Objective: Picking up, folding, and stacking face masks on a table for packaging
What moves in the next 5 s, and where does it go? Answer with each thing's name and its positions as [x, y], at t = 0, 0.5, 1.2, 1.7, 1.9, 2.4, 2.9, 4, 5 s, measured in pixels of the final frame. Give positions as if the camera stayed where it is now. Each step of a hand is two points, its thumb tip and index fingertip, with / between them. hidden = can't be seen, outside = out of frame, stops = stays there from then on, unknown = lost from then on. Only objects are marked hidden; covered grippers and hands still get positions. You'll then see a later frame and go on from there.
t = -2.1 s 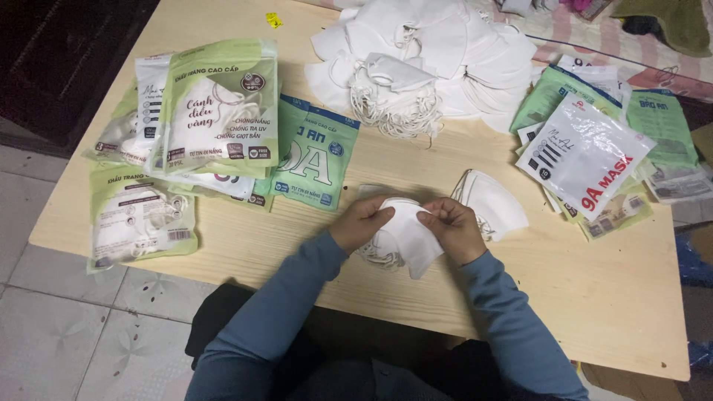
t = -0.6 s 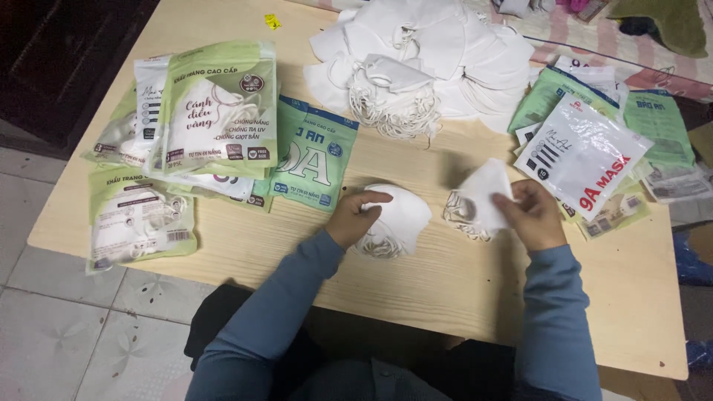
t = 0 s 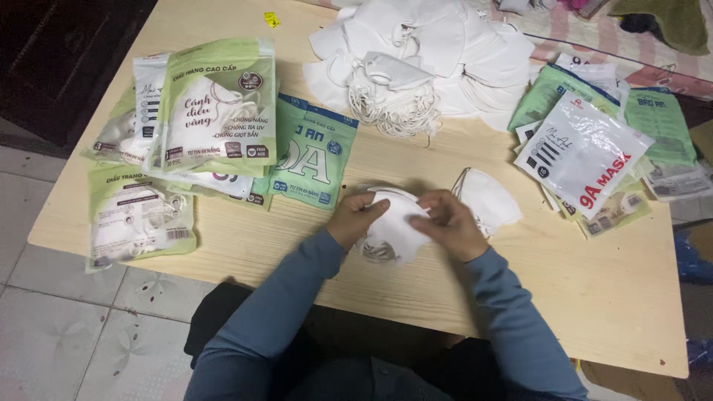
white face mask: [488, 198] [480, 200] [483, 194] [409, 222] [407, 223] hidden hidden hidden hidden
white face mask: hidden hidden hidden hidden [492, 194] [481, 198] [477, 197] hidden hidden
white face mask: hidden hidden hidden hidden hidden hidden hidden [477, 199] [414, 219]
left hand: [390, 200]/[392, 205] [379, 197]/[378, 202] [374, 191]/[381, 186] [384, 195]/[395, 196] [389, 198]/[400, 199] [377, 189]/[387, 190] [374, 189]/[386, 191] [377, 185]/[388, 189] [383, 193]/[394, 189]
right hand: [412, 225]/[422, 200] [488, 202]/[513, 185] [511, 183]/[520, 183] [432, 206]/[438, 202] [429, 206]/[434, 200] [489, 203]/[515, 181] [503, 183]/[509, 182] [483, 201]/[511, 182] [430, 203]/[436, 198]

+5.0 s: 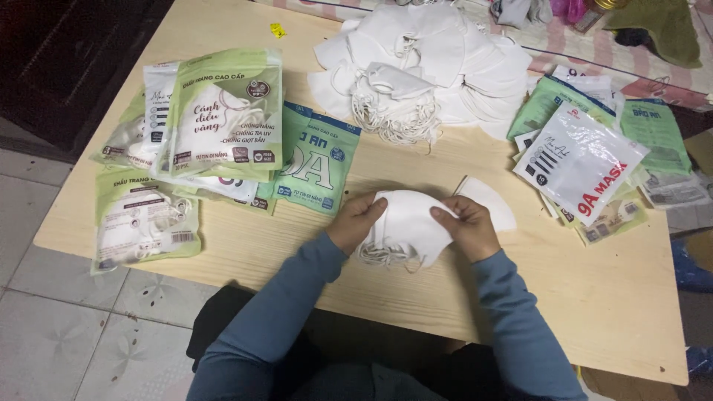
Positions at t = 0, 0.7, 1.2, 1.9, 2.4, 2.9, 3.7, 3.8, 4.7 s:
stack of white face masks: [392, 232] [398, 222] [399, 221] [394, 231] [397, 219] [396, 221] [371, 237] [356, 239] [321, 263]
white face mask: [488, 203] [477, 204] [475, 206] [417, 228] hidden hidden hidden hidden hidden
white face mask: hidden hidden hidden [486, 201] [473, 204] [471, 203] hidden hidden hidden
left hand: [385, 199]/[395, 196] [381, 197]/[391, 193] [379, 195]/[389, 191] [389, 201]/[399, 202] [380, 192]/[387, 192] [373, 201]/[372, 172] [381, 204]/[377, 203] [377, 203]/[375, 208] [370, 196]/[371, 183]
right hand: [431, 210]/[437, 205] [484, 211]/[508, 189] [496, 200]/[507, 196] [428, 213]/[436, 205] [477, 203]/[496, 193] [489, 206]/[500, 204] [435, 272]/[435, 242] [428, 289]/[423, 259] unknown

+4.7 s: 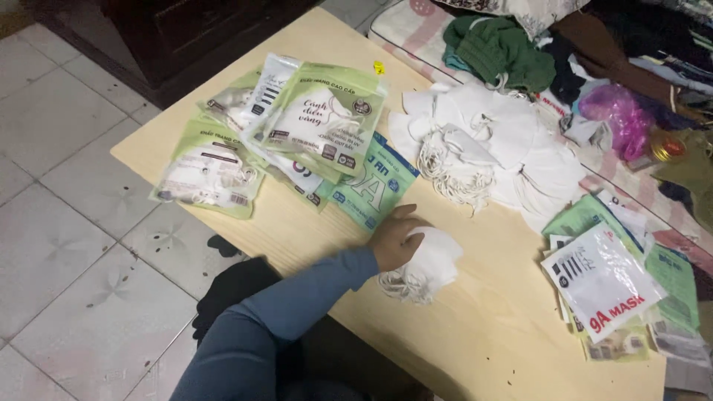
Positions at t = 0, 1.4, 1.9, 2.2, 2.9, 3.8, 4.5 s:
stack of white face masks: [421, 264] [541, 267] [571, 264] stops
white face mask: hidden hidden [486, 266] [450, 272] hidden hidden hidden
white face mask: hidden hidden hidden hidden [489, 279] [468, 279] hidden
left hand: [422, 232]/[427, 222] [423, 227]/[431, 237] [419, 229]/[424, 236] [430, 231]/[437, 243] [428, 232]/[432, 244] [424, 227]/[433, 234] [431, 234]/[439, 241]

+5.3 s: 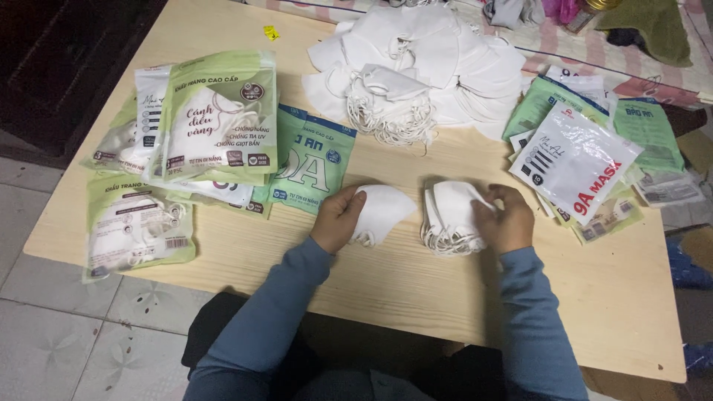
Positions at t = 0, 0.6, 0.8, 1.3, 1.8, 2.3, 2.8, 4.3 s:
stack of white face masks: [382, 213] [381, 228] [390, 232] [385, 214] [379, 214] [379, 226] [380, 219] [393, 217]
white face mask: [458, 208] [403, 225] hidden hidden hidden hidden hidden hidden
white face mask: hidden hidden hidden [455, 209] [458, 209] [416, 226] [430, 229] hidden
left hand: [362, 190]/[375, 188] [378, 199]/[389, 194] [383, 205]/[393, 199] [365, 193]/[377, 189] [364, 192]/[375, 187] [373, 199]/[383, 190] stops
right hand: [475, 203]/[490, 196] [415, 220]/[426, 220] [408, 222]/[418, 219] [462, 211]/[480, 184] [480, 198]/[490, 193] [431, 210]/[438, 209] [439, 210]/[440, 208] [437, 205]/[446, 199]

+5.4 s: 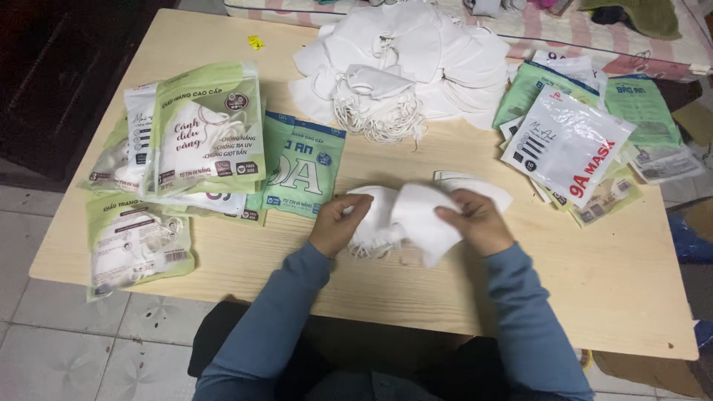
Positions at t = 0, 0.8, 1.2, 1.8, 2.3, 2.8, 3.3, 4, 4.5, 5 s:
white face mask: hidden [464, 198] [461, 202] [406, 229] hidden hidden hidden hidden hidden hidden
white face mask: hidden hidden hidden hidden hidden [461, 198] [462, 200] [427, 213] hidden hidden
left hand: [365, 204]/[372, 196] [363, 204]/[367, 205] [361, 197]/[364, 193] [367, 201]/[380, 202] [362, 201]/[375, 199] [356, 195]/[369, 194] [355, 197]/[367, 197] [353, 189]/[365, 189] [365, 204]/[374, 198] [363, 201]/[371, 195]
right hand: [438, 211]/[442, 204] [459, 202]/[493, 168] [475, 194]/[488, 186] [420, 211]/[425, 206] [457, 189]/[467, 180] [465, 201]/[489, 181] [481, 196]/[485, 185] [454, 194]/[456, 190] [431, 197]/[435, 193] [468, 201]/[490, 177]

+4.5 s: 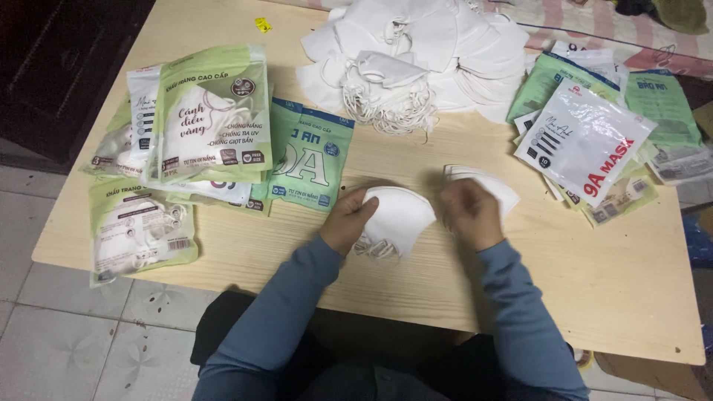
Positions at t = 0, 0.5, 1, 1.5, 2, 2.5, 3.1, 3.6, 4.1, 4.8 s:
white face mask: hidden [475, 195] [474, 192] [408, 221] hidden hidden hidden hidden hidden hidden
white face mask: hidden hidden hidden hidden hidden [474, 195] [472, 197] [409, 222] hidden hidden
left hand: [376, 198]/[386, 192] [374, 195]/[382, 189] [370, 194]/[380, 194] [367, 188]/[379, 187] [377, 198]/[387, 191] [372, 194]/[380, 191] [370, 191]/[379, 191] [370, 191]/[382, 192] [379, 201]/[385, 193] [375, 203]/[376, 172]
right hand: [444, 192]/[448, 188] [482, 198]/[505, 174] [505, 180]/[513, 179] [431, 202]/[437, 199] [437, 195]/[440, 193] [477, 197]/[502, 176] [500, 179]/[509, 177] [429, 202]/[435, 198] [438, 196]/[443, 189] [485, 195]/[504, 179]

